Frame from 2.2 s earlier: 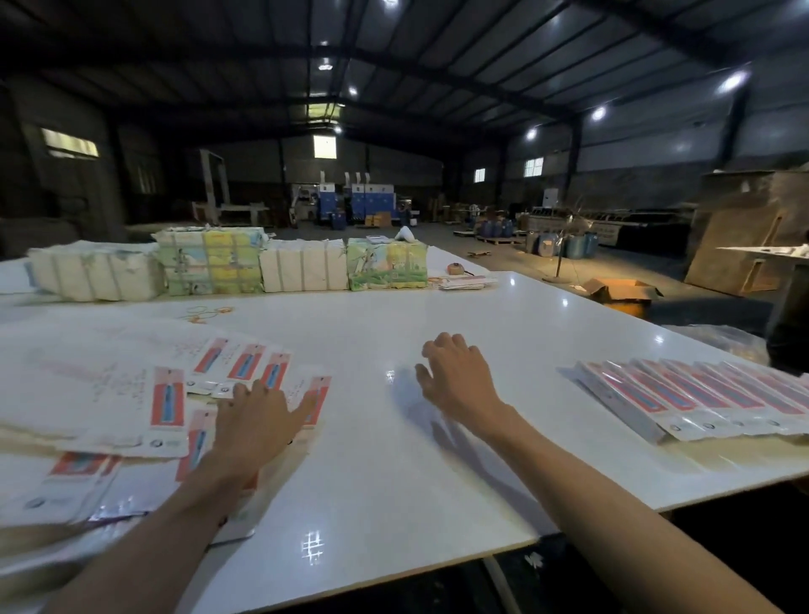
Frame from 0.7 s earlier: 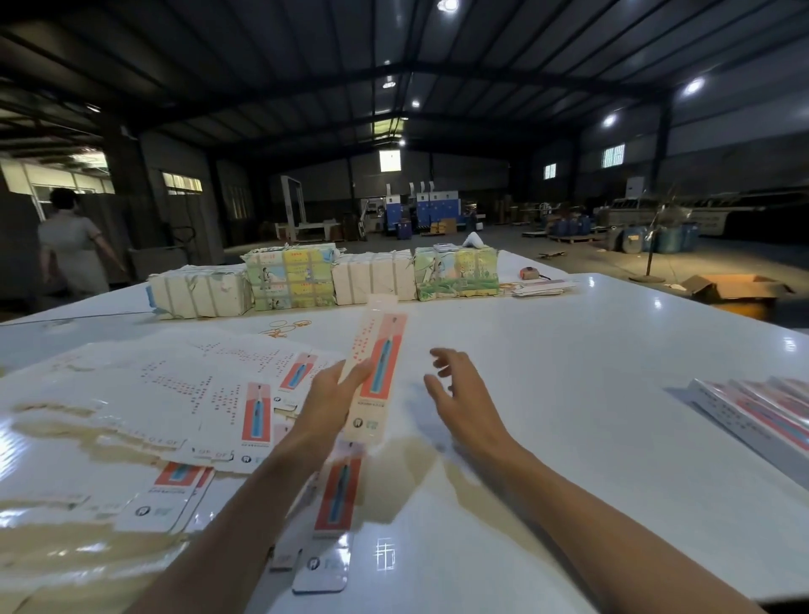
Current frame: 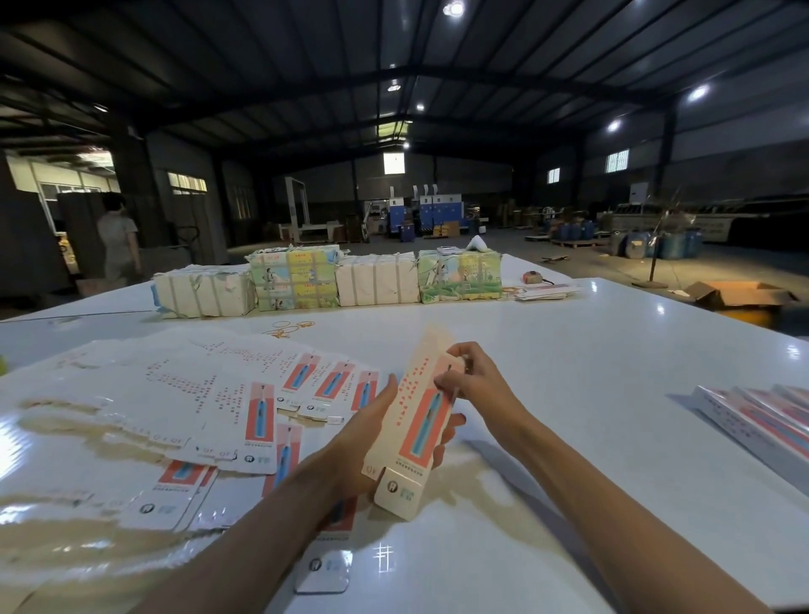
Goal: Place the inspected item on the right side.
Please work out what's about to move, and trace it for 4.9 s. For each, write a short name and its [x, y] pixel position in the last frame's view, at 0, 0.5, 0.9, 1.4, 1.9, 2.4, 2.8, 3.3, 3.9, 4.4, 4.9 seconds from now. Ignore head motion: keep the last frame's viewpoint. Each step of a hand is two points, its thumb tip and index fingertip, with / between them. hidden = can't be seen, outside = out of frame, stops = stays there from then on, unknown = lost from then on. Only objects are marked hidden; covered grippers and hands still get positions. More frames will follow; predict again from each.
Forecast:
long white and red toothbrush carton: [418, 423] [412, 449] [417, 438] [401, 417] [431, 424] [413, 425] [407, 432] [401, 445] [397, 461] stops
left hand: [409, 373]/[438, 392] [415, 381]/[434, 415] [410, 374]/[439, 398] [388, 369]/[413, 387] [433, 379]/[402, 343] [446, 420]/[395, 353] [443, 431]/[402, 351] [434, 423]/[400, 361] [443, 433]/[416, 367] [439, 435]/[413, 369] [440, 441]/[413, 366]
right hand: [439, 372]/[447, 366] [426, 370]/[438, 392] [438, 354]/[436, 389] [424, 361]/[436, 349] [426, 359]/[437, 329] [410, 366]/[425, 324] [409, 376]/[416, 347] [402, 389]/[410, 373] [442, 362]/[425, 359] [431, 357]/[412, 371] [435, 368]/[421, 371]

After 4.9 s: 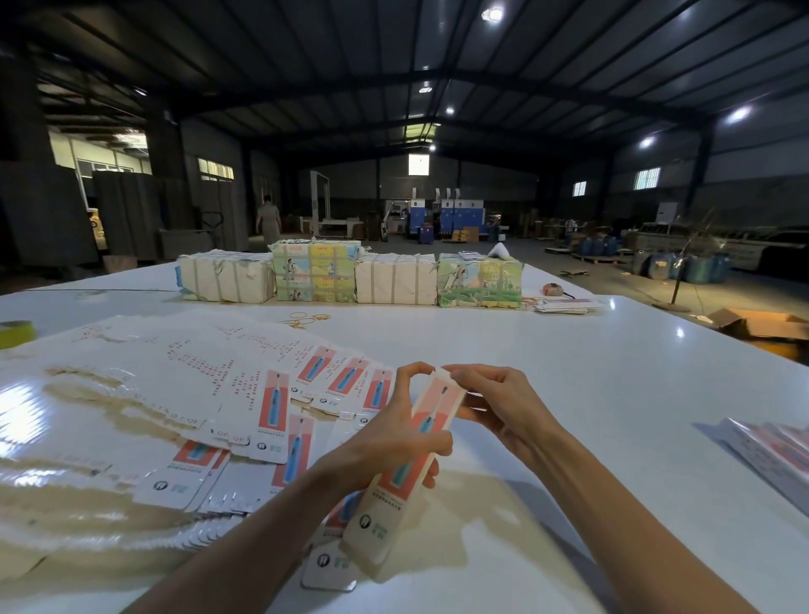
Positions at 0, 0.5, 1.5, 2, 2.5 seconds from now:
long white and red toothbrush carton: [408, 462] [405, 455] [414, 429] [438, 393] [640, 424]
left hand: [454, 447]/[432, 368] [446, 426]/[420, 357] [409, 383]/[372, 360] [427, 367]/[411, 351] [395, 431]/[372, 422]
right hand: [455, 372]/[440, 374] [440, 376]/[431, 367] [402, 397]/[428, 373] [440, 423]/[453, 392] [631, 435]/[644, 409]

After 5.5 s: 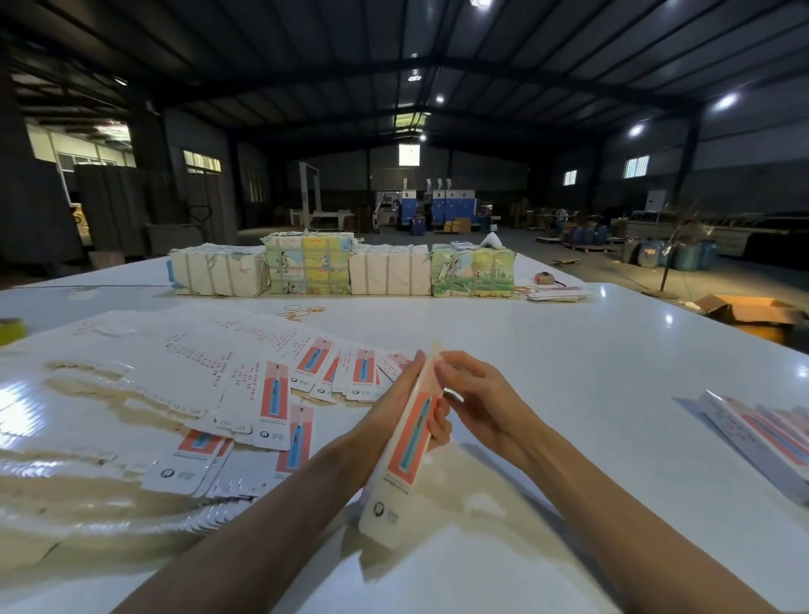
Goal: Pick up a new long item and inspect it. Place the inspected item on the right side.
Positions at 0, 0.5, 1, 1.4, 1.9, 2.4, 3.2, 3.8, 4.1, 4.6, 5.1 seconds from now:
long white and red toothbrush carton: [407, 443] [428, 428] [429, 429] [424, 437] [420, 445] [416, 451] [411, 440] [429, 437] [421, 416] [515, 383] [750, 441]
right hand: [438, 361]/[426, 368] [444, 357]/[451, 350] [436, 364]/[441, 343] [449, 352]/[446, 353] [469, 361]/[449, 354] [458, 361]/[448, 365] [441, 371]/[436, 364] [441, 371]/[435, 360] [416, 378]/[427, 363] [510, 397]/[526, 381] [747, 435]/[749, 427]

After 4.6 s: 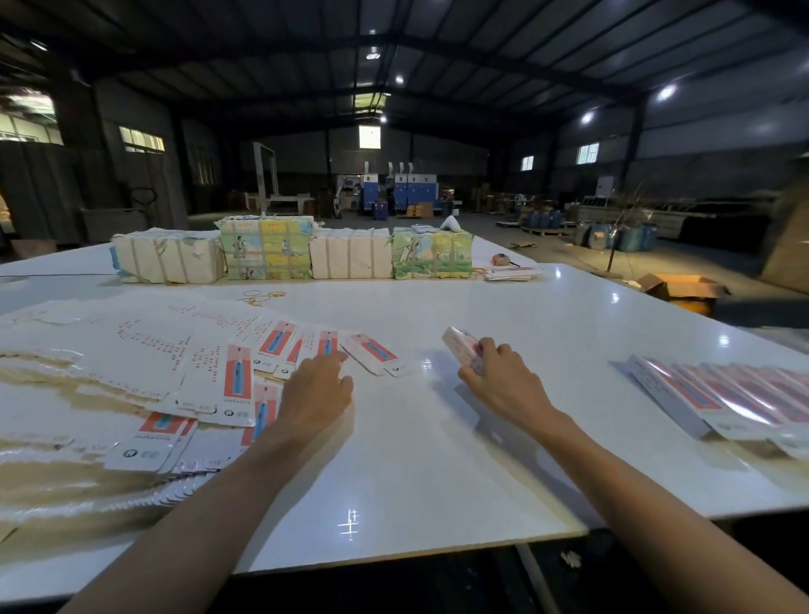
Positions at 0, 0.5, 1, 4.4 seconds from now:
long white and red toothbrush carton: [469, 353] [663, 392] [675, 400] [675, 400]
long white and red toothbrush carton: [375, 352] [375, 352] [378, 365] [385, 405]
left hand: [346, 372]/[343, 355] [338, 378]/[333, 372] [381, 358]/[376, 376] [423, 383]/[401, 333]
right hand: [465, 367]/[480, 352] [662, 388]/[664, 381] [524, 356]/[528, 339] [403, 350]/[401, 345]

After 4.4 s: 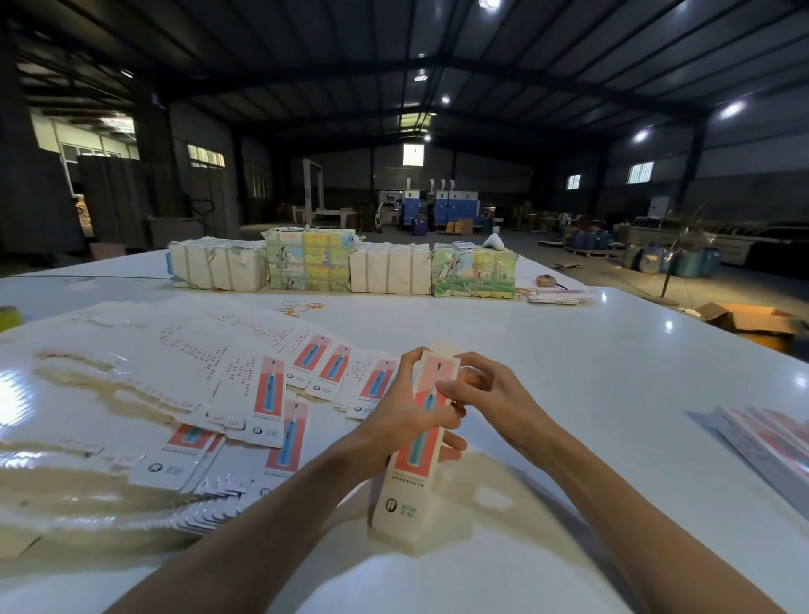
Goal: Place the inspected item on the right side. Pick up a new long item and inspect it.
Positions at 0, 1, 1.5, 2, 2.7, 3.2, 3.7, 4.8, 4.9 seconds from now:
long white and red toothbrush carton: [418, 437] [415, 448] [418, 450] [413, 456] [417, 445] [419, 451] [423, 418] outside [781, 464]
long white and red toothbrush carton: [263, 391] [263, 391] [263, 391] [263, 391] [263, 391] [263, 391] [263, 391] [242, 389] [248, 390]
left hand: [463, 418]/[440, 357] [460, 434]/[440, 364] [464, 444]/[444, 363] [464, 444]/[447, 365] [461, 425]/[437, 356] [461, 425]/[434, 365] [407, 360]/[387, 345] [286, 405]/[251, 351] [291, 401]/[249, 340]
right hand: [441, 377]/[439, 370] [466, 362]/[445, 362] [463, 371]/[450, 372] [466, 381]/[446, 380] [455, 368]/[452, 366] [455, 373]/[448, 376] [393, 409]/[415, 375] [706, 434]/[717, 403] [636, 409]/[640, 385]

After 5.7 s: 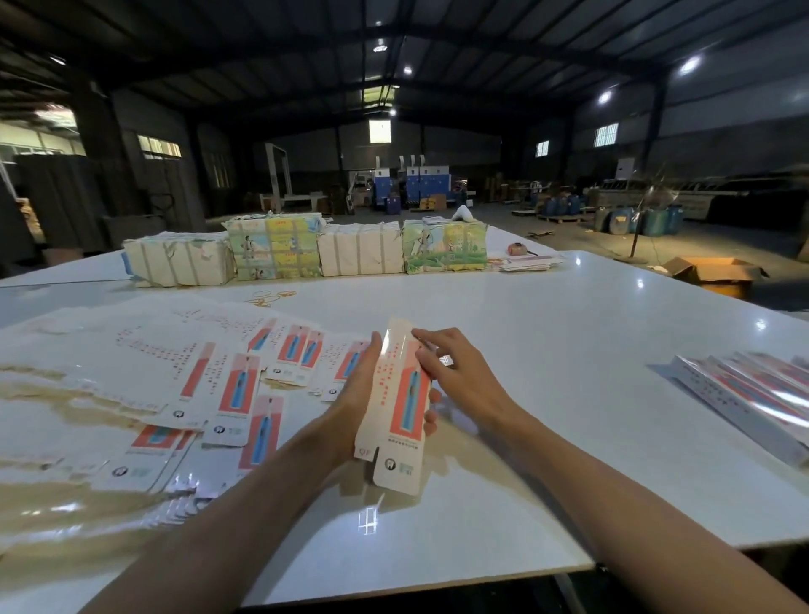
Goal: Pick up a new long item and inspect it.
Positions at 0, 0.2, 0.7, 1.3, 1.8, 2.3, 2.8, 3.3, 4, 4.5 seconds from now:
long white and red toothbrush carton: [401, 403] [400, 406] [406, 408] [391, 396] [401, 415] [388, 421] [390, 427] [409, 401] [400, 411] [402, 418]
left hand: [391, 339]/[412, 370] [394, 344]/[420, 376] [410, 343]/[445, 385] [387, 339]/[422, 375] [435, 383]/[388, 321] [434, 383]/[393, 332] [432, 393]/[395, 337] [448, 379]/[416, 325] [440, 389]/[410, 336] [444, 391]/[417, 335]
right hand: [420, 344]/[412, 337] [418, 341]/[418, 345] [425, 327]/[421, 357] [402, 343]/[411, 317] [398, 348]/[410, 313] [399, 356]/[399, 344] [416, 331]/[405, 330] [444, 310]/[430, 322] [431, 334]/[421, 334] [437, 338]/[424, 340]

